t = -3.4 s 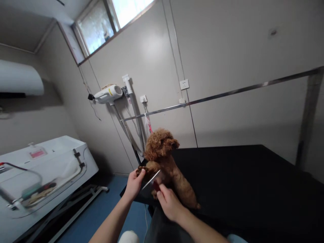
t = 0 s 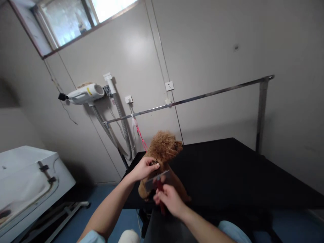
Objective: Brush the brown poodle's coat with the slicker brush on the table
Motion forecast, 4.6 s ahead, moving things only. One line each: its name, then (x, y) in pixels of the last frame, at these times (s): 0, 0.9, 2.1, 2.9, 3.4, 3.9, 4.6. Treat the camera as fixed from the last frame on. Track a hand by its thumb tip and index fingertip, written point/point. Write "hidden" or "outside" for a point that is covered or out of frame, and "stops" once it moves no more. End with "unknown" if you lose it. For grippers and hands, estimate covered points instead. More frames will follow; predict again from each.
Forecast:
slicker brush with red handle: (158, 184) (168, 185) (154, 179) (150, 194) (165, 182) (174, 185) hidden
left hand: (160, 164)/(157, 168) (177, 158)/(172, 160) (131, 185)/(132, 184) (137, 199)/(136, 201) (142, 199)/(143, 203) (137, 204)/(138, 209) (137, 215)/(138, 220)
right hand: (156, 192)/(157, 195) (166, 182)/(167, 186) (160, 179)/(159, 182) (162, 185)/(159, 185) (167, 181)/(165, 181) (175, 191)/(175, 191) unknown

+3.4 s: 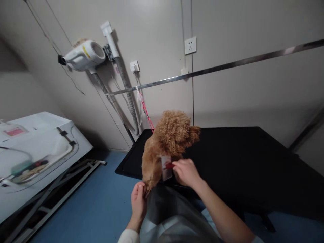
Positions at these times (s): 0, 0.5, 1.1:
slicker brush with red handle: (168, 167) (178, 168) hidden
left hand: (142, 181)/(144, 184) (137, 185)/(138, 189) (136, 196)/(137, 199)
right hand: (171, 166)/(169, 165) (178, 174)/(178, 174) unknown

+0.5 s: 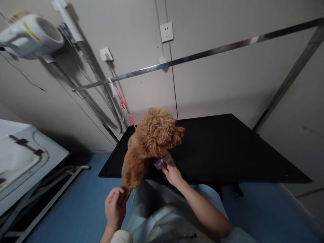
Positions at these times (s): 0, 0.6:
left hand: (119, 190)/(122, 193) (118, 202)/(121, 204)

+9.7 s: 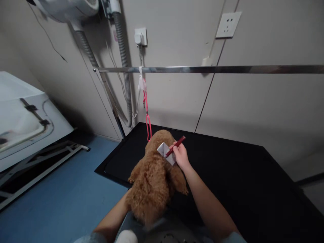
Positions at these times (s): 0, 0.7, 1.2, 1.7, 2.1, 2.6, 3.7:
slicker brush with red handle: (170, 152) (160, 173) (167, 164) (178, 176) (175, 177) (174, 194) (188, 177)
brown poodle: hidden hidden (159, 161) (162, 168) (158, 172) stops
right hand: (168, 151)/(169, 149) (165, 155)/(165, 154) (171, 152)/(171, 151) (180, 164)/(180, 162) (177, 169)/(177, 168) (182, 174)/(183, 173) (185, 171)/(186, 171)

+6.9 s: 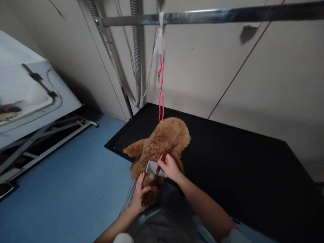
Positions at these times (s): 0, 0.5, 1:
slicker brush with red handle: (158, 167) (165, 150) (162, 150)
right hand: (164, 155)/(166, 153) (168, 148)/(170, 146) (162, 150)/(164, 148)

